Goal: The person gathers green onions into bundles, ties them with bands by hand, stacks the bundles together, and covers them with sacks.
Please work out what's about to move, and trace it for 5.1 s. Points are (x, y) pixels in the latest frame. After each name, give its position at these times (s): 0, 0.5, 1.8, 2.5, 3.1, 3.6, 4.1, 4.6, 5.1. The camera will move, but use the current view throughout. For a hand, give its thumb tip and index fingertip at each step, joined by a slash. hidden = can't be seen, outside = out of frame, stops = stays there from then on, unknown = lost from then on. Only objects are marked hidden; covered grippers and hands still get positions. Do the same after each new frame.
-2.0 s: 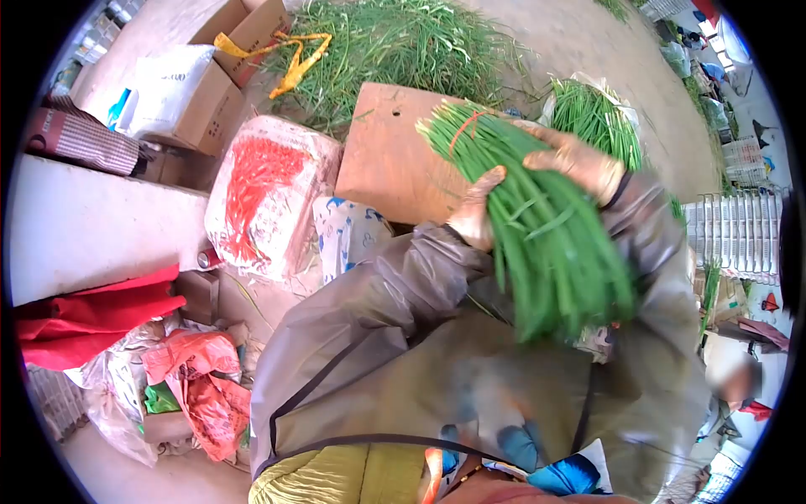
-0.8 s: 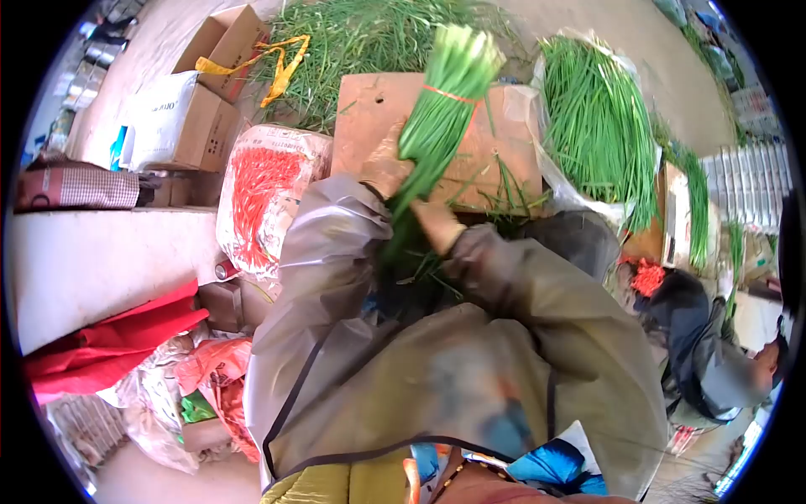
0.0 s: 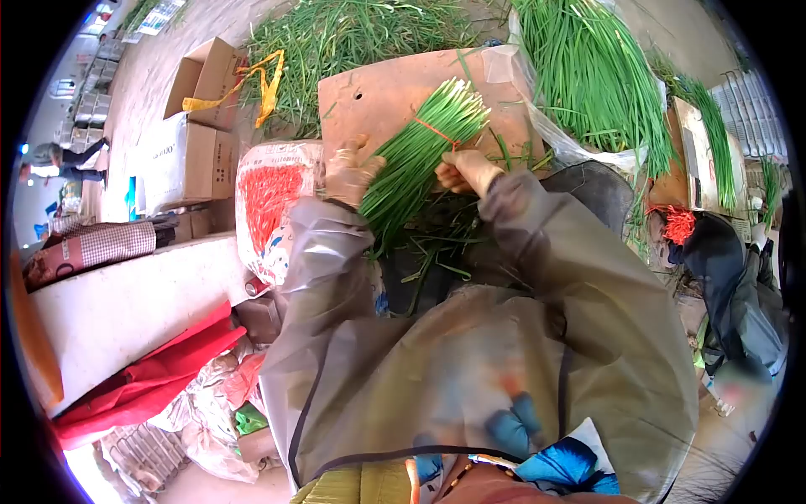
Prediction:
tied green onion bundle: (422, 154) (410, 135) (373, 125) (406, 172) (438, 193) (391, 190) (489, 160) (364, 182) (389, 216)
left hand: (381, 163)/(362, 137) (444, 146)/(407, 104) (388, 191)/(378, 154) (389, 226)/(415, 190) (424, 263)/(437, 219) (387, 232)/(410, 200) (352, 233)/(357, 208) (345, 178)/(388, 140) (364, 192)/(404, 155)
right hand: (445, 152)/(442, 169) (448, 142)/(451, 161) (409, 167)/(404, 120) (530, 154)/(525, 152) (668, 29)/(657, 9) (688, 140)/(696, 116) (532, 189)/(512, 174) (528, 247)/(521, 213) (536, 147)/(536, 137)

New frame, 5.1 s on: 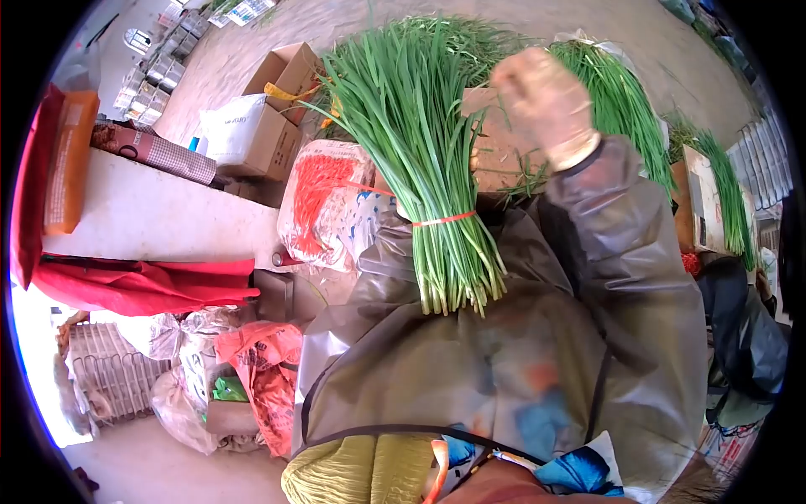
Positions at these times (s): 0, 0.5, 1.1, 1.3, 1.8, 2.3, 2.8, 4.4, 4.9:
tied green onion bundle: (426, 157) (446, 115) (451, 141) (434, 141) (461, 123) (455, 113) (438, 133) (293, 233) (362, 139)
left hand: (413, 130)/(443, 123) (427, 126)/(450, 118) (439, 135)/(464, 122) (420, 137)/(448, 118) (438, 129)/(432, 114) (447, 170)/(459, 159) (433, 155)/(428, 142) (365, 391)/(358, 392) (314, 303)/(309, 294)
right hand: (509, 88)/(509, 82) (476, 131)/(482, 117) (548, 32)/(541, 30) (587, 57)/(581, 47) (466, 169)/(472, 145) (469, 170)/(471, 133) (454, 132)/(450, 120) (298, 223)/(303, 216) (376, 144)/(380, 136)

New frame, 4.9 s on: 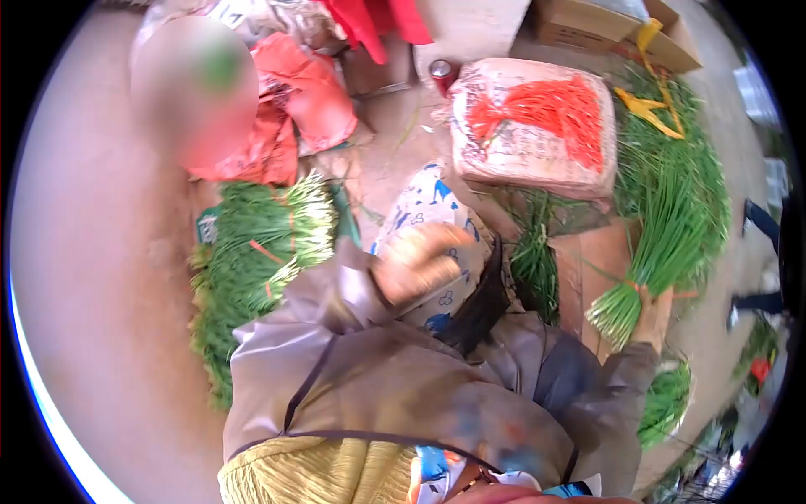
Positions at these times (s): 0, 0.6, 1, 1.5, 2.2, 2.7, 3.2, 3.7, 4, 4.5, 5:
tied green onion bundle: (249, 287) (249, 287) (249, 287) (249, 287) (249, 287) (256, 291) (196, 340) (227, 408) (216, 357) stops
thick bunch of green onion bundles: (271, 214) (271, 214) (271, 214) (271, 214) (271, 214) (271, 214) (271, 214) (271, 214) (271, 214) (284, 227) (288, 223)
left hand: (450, 266)/(456, 239) (420, 323)/(425, 301) (269, 250)/(277, 243) (293, 369)/(297, 371) (260, 291)/(257, 294) (284, 361)/(282, 356) (208, 373)/(192, 366) (212, 417)/(210, 420) (271, 295)/(269, 295) (277, 249)/(279, 268) (272, 250)/(286, 246)
right hand: (650, 284)/(654, 273) (630, 274)/(633, 259) (466, 134)/(464, 128) (220, 58)/(229, 63) (252, 261)/(250, 245) (272, 299)/(256, 274) (161, 342)/(180, 347) (236, 254)/(244, 251) (277, 210)/(285, 201) (278, 201)/(287, 186) (274, 192)/(288, 191)

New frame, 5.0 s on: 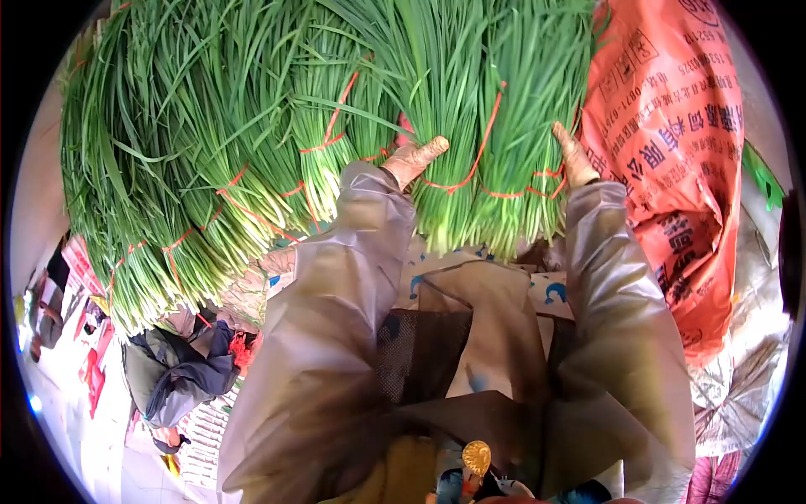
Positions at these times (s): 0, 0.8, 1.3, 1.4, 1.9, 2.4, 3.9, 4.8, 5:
thick bunch of green onion bundles: (485, 126) (329, 385) (62, 379) (53, 355) (212, 97) stops
pair of green onion bundles: outside outside outside outside outside outside (63, 163) (88, 161) (88, 161)
pair of green onion bundles: hidden (204, 197) (204, 197) (204, 197) (204, 197) hidden hidden (316, 106) (304, 100)
left hand: (441, 140)/(439, 128) outside/(296, 472) unknown
right hand: (556, 124)/(545, 124) (614, 475)/(595, 378) unknown

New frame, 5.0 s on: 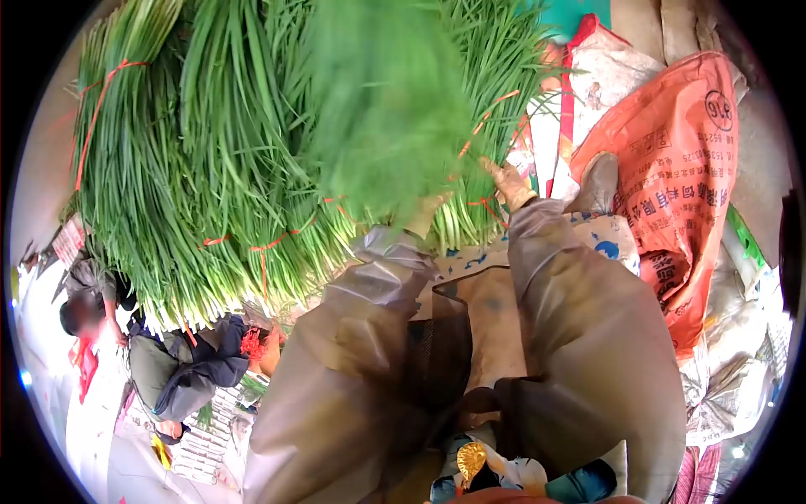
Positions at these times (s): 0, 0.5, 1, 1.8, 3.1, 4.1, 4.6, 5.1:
pair of green onion bundles: (422, 132) (540, 291) hidden (141, 194) (117, 220) stops
tied green onion bundle: hidden outside outside (536, 28) (198, 90) stops
orange printed sack: (665, 183) (665, 183) (665, 183) (665, 183) (690, 201) (719, 351) (710, 400) hidden
left hand: (440, 181)/(430, 165) (538, 374)/(496, 295) unknown
right hand: (481, 162)/(481, 158) (565, 337)/(548, 318) (111, 478)/(90, 426) (552, 65)/(589, 41) (661, 262)/(685, 246) (700, 469)/(709, 459) unknown

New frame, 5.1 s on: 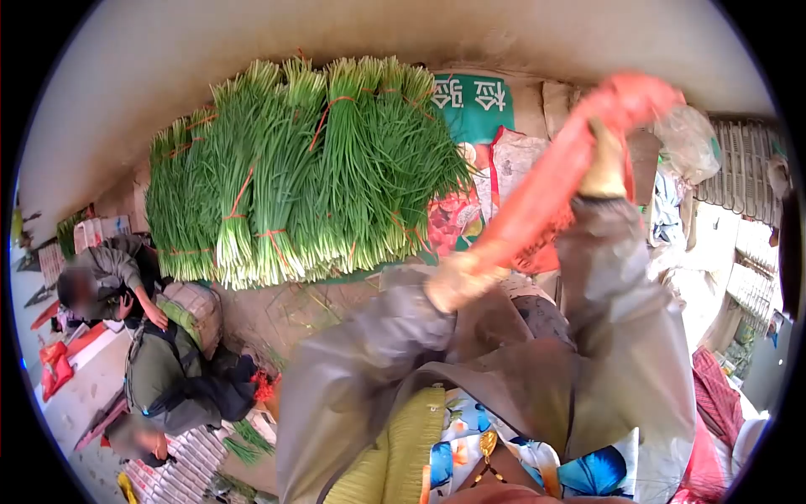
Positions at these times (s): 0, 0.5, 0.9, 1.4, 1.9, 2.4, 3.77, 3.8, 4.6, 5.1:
orange printed sack: (567, 176) (360, 119) (354, 155) (408, 154) (431, 165) (472, 171) stops
white sack with red trim: (514, 164) (514, 164) (514, 164) (514, 164) (546, 173) (541, 211) (621, 214) stops
beige sack with blue print: hidden (566, 210) (566, 210) (566, 210) (583, 203) (607, 229) stops
crumpled brown sack: (560, 107) (560, 107) (560, 107) (560, 107) (560, 107) (560, 107) (557, 214) (567, 217) (559, 121) (559, 121)
left hand: (495, 274)/(496, 245) (223, 211)/(222, 197) (225, 214)/(207, 203) (421, 196)/(429, 179) (418, 198)/(423, 181) (468, 248)/(474, 238) (467, 243)/(468, 234) (464, 244)/(464, 235) (512, 247)/(512, 237) (507, 235)/(506, 233)
right hand: (592, 134)/(578, 122) (338, 227)/(328, 195) (487, 245)/(489, 246) (461, 194)/(462, 201) (544, 176)/(558, 163) (571, 253)/(572, 250) (541, 220)/(540, 210) (549, 223)/(550, 215) (547, 333)/(544, 329) (446, 388)/(443, 385)

